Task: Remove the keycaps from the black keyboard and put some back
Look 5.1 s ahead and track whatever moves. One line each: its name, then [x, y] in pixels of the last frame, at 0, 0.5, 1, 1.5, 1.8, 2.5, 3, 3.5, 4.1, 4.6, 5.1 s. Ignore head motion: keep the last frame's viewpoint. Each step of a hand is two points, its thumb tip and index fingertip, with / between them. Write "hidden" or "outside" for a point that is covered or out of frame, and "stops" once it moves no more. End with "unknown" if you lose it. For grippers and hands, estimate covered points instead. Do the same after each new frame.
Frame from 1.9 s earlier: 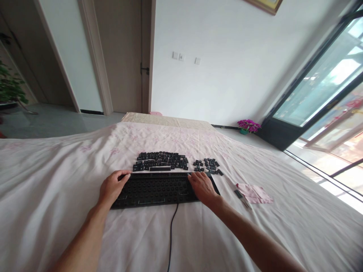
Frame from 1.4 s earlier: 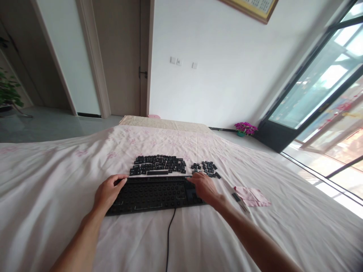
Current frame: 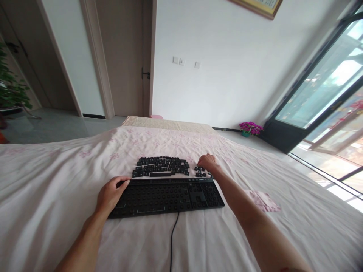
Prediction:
black keycap: [199, 164] [194, 175] [195, 183] stops
right hand: [199, 165]/[199, 165] [196, 175]/[194, 174] [196, 185]/[195, 185] [196, 185]/[195, 186] [195, 185]/[195, 186] [196, 185]/[197, 190] [200, 191]/[194, 186] [198, 186]/[195, 187] [197, 186]/[195, 185] stops

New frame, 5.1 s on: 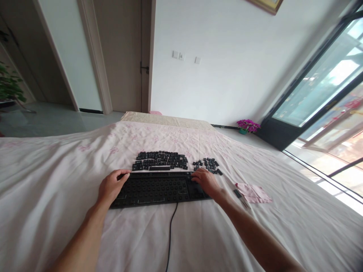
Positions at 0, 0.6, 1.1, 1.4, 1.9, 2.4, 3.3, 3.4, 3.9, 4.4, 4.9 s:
right hand: [193, 177]/[192, 177] [194, 177]/[192, 179] [193, 177]/[193, 179] [194, 177]/[193, 179] [193, 177]/[192, 178] [194, 177]/[193, 180] [193, 178]/[193, 181] [195, 178]/[192, 180] [201, 186]/[191, 177] [204, 159]/[202, 159] [202, 159]/[202, 158]

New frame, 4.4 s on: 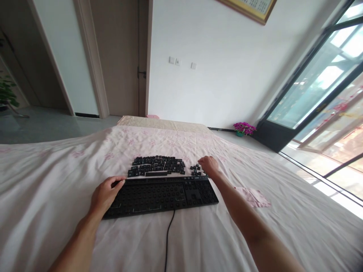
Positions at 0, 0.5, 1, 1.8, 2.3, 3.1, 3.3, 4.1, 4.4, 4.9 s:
black keycap: [198, 165] [198, 165] [197, 162] [194, 181] stops
right hand: [201, 163]/[199, 163] [199, 163]/[199, 162] [197, 162]/[196, 161] [195, 182]/[194, 184] [195, 182]/[195, 187] [202, 182]/[192, 177] [198, 169]/[195, 168] [190, 164]/[189, 164] stops

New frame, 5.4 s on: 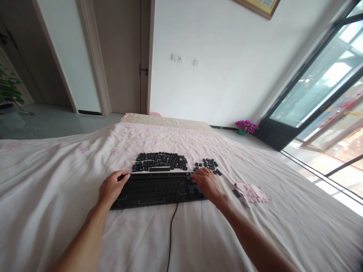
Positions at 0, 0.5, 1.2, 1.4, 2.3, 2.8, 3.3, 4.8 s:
black keycap: [197, 164] [197, 164] [197, 164] [197, 164] [197, 164] [197, 164] [197, 162] [193, 180]
right hand: [192, 179]/[191, 178] [189, 182]/[188, 182] [192, 184]/[187, 182] [193, 185]/[188, 181] [202, 172]/[194, 168] [201, 163]/[197, 164] [197, 162]/[197, 162] [194, 182]/[195, 185]

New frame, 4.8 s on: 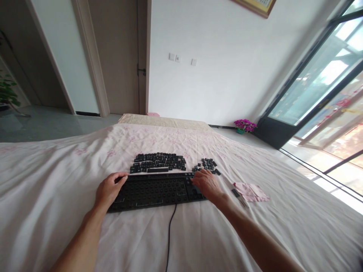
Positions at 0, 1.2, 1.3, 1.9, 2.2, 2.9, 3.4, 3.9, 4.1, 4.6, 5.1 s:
black keycap: [199, 165] [199, 165] [199, 165] [199, 164] [199, 163] [199, 165] [197, 179] [196, 181] stops
right hand: [192, 182]/[194, 185] [198, 189]/[191, 185] [200, 183]/[193, 182] [200, 164]/[199, 164] [199, 164]/[200, 164] [199, 165]/[199, 164] [197, 181]/[198, 182] [196, 181]/[198, 184] [197, 182]/[199, 186] [197, 182]/[198, 187] [200, 189]/[195, 186]

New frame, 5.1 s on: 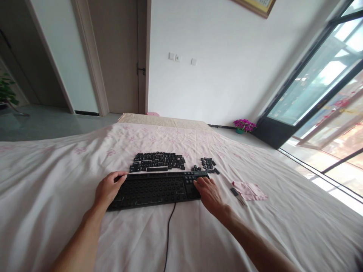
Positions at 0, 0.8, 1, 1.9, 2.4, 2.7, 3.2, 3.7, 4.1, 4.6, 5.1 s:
black keycap: [195, 166] [195, 166] [195, 166] [195, 166] [194, 164] [194, 164] [195, 184] [192, 189] stops
right hand: [199, 188]/[194, 185] [212, 184]/[208, 177] [212, 185]/[209, 178] [197, 165]/[195, 165] [195, 165]/[194, 163] [196, 166]/[194, 164] [196, 185]/[193, 184] [194, 191]/[193, 194] [194, 191]/[195, 196] [195, 191]/[194, 194] [195, 193]/[194, 196]

